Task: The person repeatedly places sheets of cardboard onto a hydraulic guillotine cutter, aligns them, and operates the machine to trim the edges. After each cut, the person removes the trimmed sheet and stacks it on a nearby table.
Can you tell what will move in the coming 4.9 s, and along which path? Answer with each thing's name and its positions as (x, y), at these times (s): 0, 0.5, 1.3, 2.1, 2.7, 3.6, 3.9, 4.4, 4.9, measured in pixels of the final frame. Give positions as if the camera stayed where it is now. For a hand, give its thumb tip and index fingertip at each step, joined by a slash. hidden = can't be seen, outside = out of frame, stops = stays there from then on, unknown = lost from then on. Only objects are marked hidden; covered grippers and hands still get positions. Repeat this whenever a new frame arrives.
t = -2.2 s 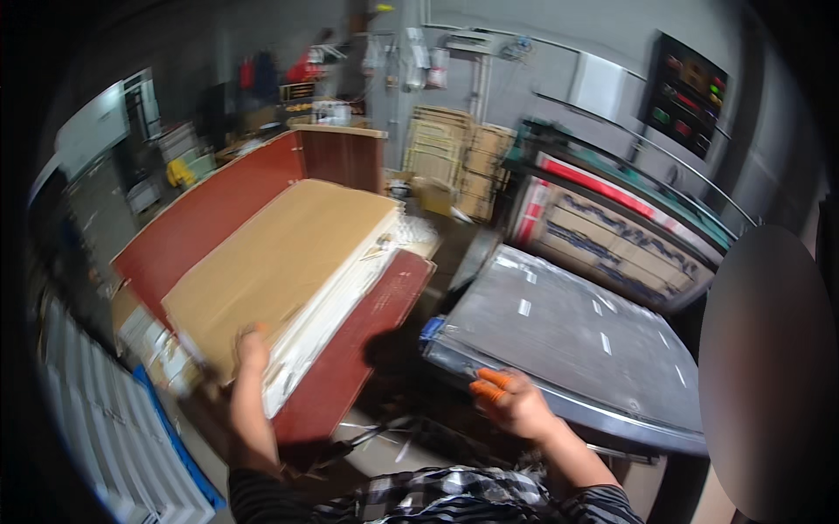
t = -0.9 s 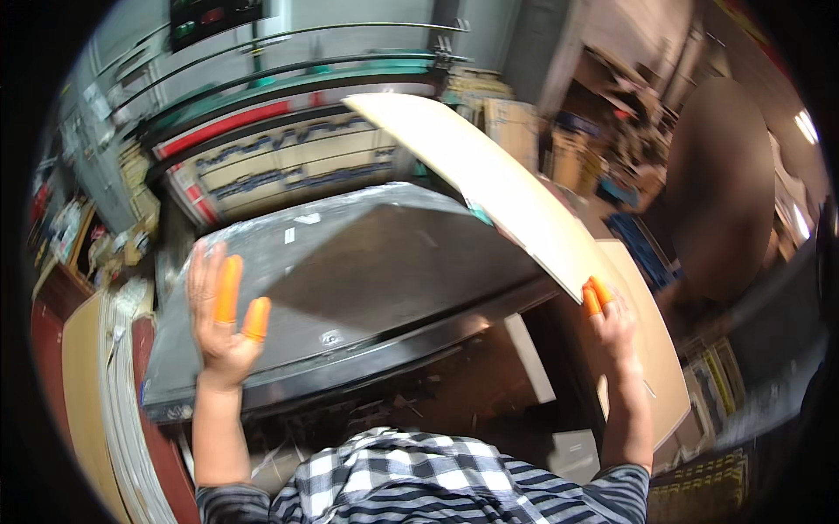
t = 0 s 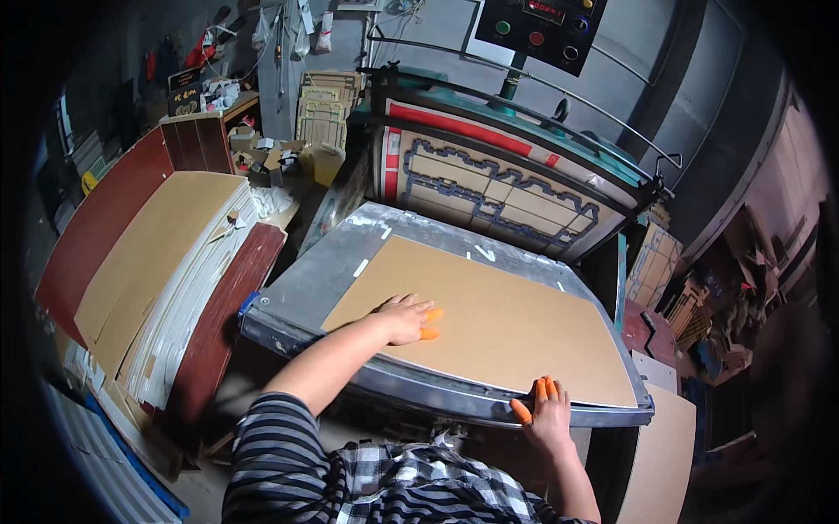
brown cardboard sheet: (485, 321) (477, 288) (493, 293) (475, 283) hidden hidden hidden (497, 293) (449, 338)
left hand: (429, 336)/(428, 314) (412, 297)/(412, 282) (489, 351)/(484, 328) (507, 358)/(501, 333) (534, 189)/(530, 171) (541, 360)/(550, 349) (585, 261)/(597, 236) (431, 279)/(415, 244) (368, 395)/(374, 374)
right hand: (512, 403)/(540, 382) (504, 347)/(517, 338) (491, 351)/(507, 333) (579, 84)/(579, 56) (664, 423)/(682, 401) (593, 445)/(602, 437) (600, 476)/(609, 469) (601, 477)/(609, 470) (524, 430)/(540, 378)

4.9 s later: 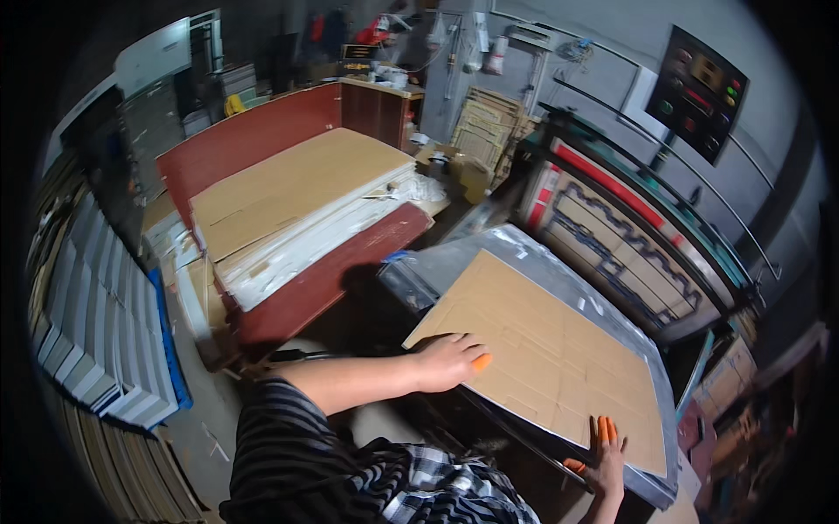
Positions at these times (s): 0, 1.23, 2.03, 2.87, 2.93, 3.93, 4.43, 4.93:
brown cardboard sheet: (551, 354) (275, 193) (273, 201) (287, 192) (286, 190) (281, 201) (295, 188) (295, 188)
left hand: (463, 375)/(476, 360) (235, 243)/(239, 228) (211, 264)/(199, 270) (216, 231)/(211, 230) (215, 226)/(212, 223) (218, 249)/(204, 241) (232, 243)/(217, 228) (470, 254)/(483, 230)
right hand: (569, 464)/(604, 420) (252, 285)/(253, 267) (242, 308)/(232, 293) (252, 285)/(241, 247) (245, 273)/(234, 237) (242, 288)/(244, 252) (328, 307)/(324, 276) outside

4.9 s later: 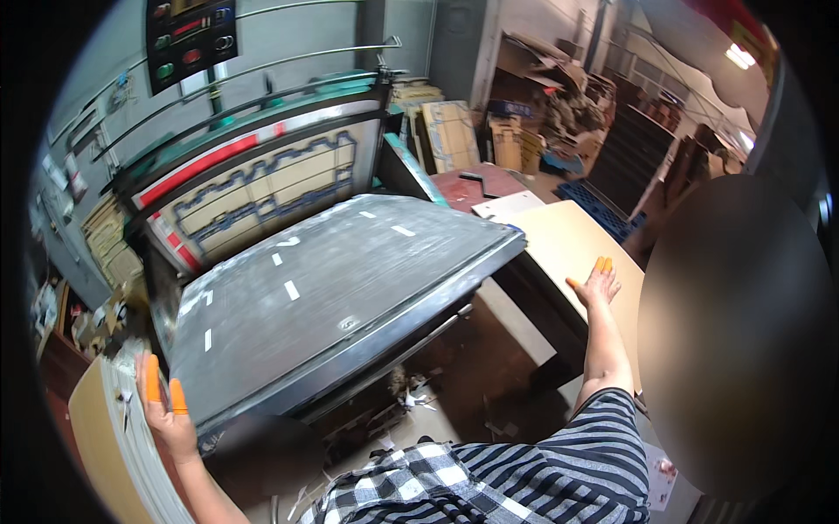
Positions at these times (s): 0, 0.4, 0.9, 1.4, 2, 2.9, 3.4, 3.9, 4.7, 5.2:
brown cardboard sheet: (590, 269) (595, 281) (606, 279) (403, 174) (301, 295) (298, 269) (304, 269) (283, 272) hidden hidden
left hand: (169, 380)/(151, 357) (314, 316)/(310, 292) (307, 338)/(301, 319) (286, 338)/(273, 321) (276, 374)/(259, 355) (323, 326)/(299, 306) (356, 323)/(334, 306) (359, 317)/(337, 300) (275, 161)/(266, 150) (333, 315)/(331, 308)
right hand: (567, 284)/(600, 262) (579, 333)/(595, 310) (598, 298)/(602, 297) (529, 233)/(517, 215) (376, 331)/(374, 309) (337, 314)/(342, 288) (326, 267)/(322, 245) (240, 70)/(244, 44) (469, 260)/(461, 214) (445, 333)/(445, 317)

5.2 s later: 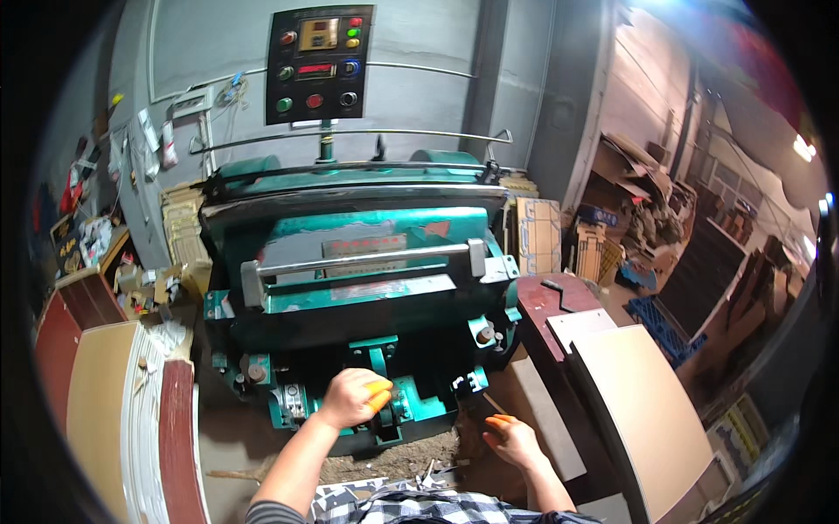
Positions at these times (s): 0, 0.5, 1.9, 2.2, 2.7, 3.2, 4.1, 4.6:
brown cardboard sheet: hidden hidden (340, 381) (114, 401) hidden (221, 394) stops
brown cardboard sheet: (645, 413) (645, 413) (645, 413) (645, 413) (645, 413) (645, 413) (651, 409) (665, 344)
left hand: (389, 393)/(389, 386) (352, 298)/(346, 277) (224, 451)/(224, 437) unknown
right hand: (488, 433)/(492, 418) (509, 444)/(512, 429) (417, 415)/(403, 402) (222, 408)/(182, 387) (153, 465)/(138, 454) (469, 444)/(470, 427) (601, 430)/(631, 415) (667, 348)/(667, 348)

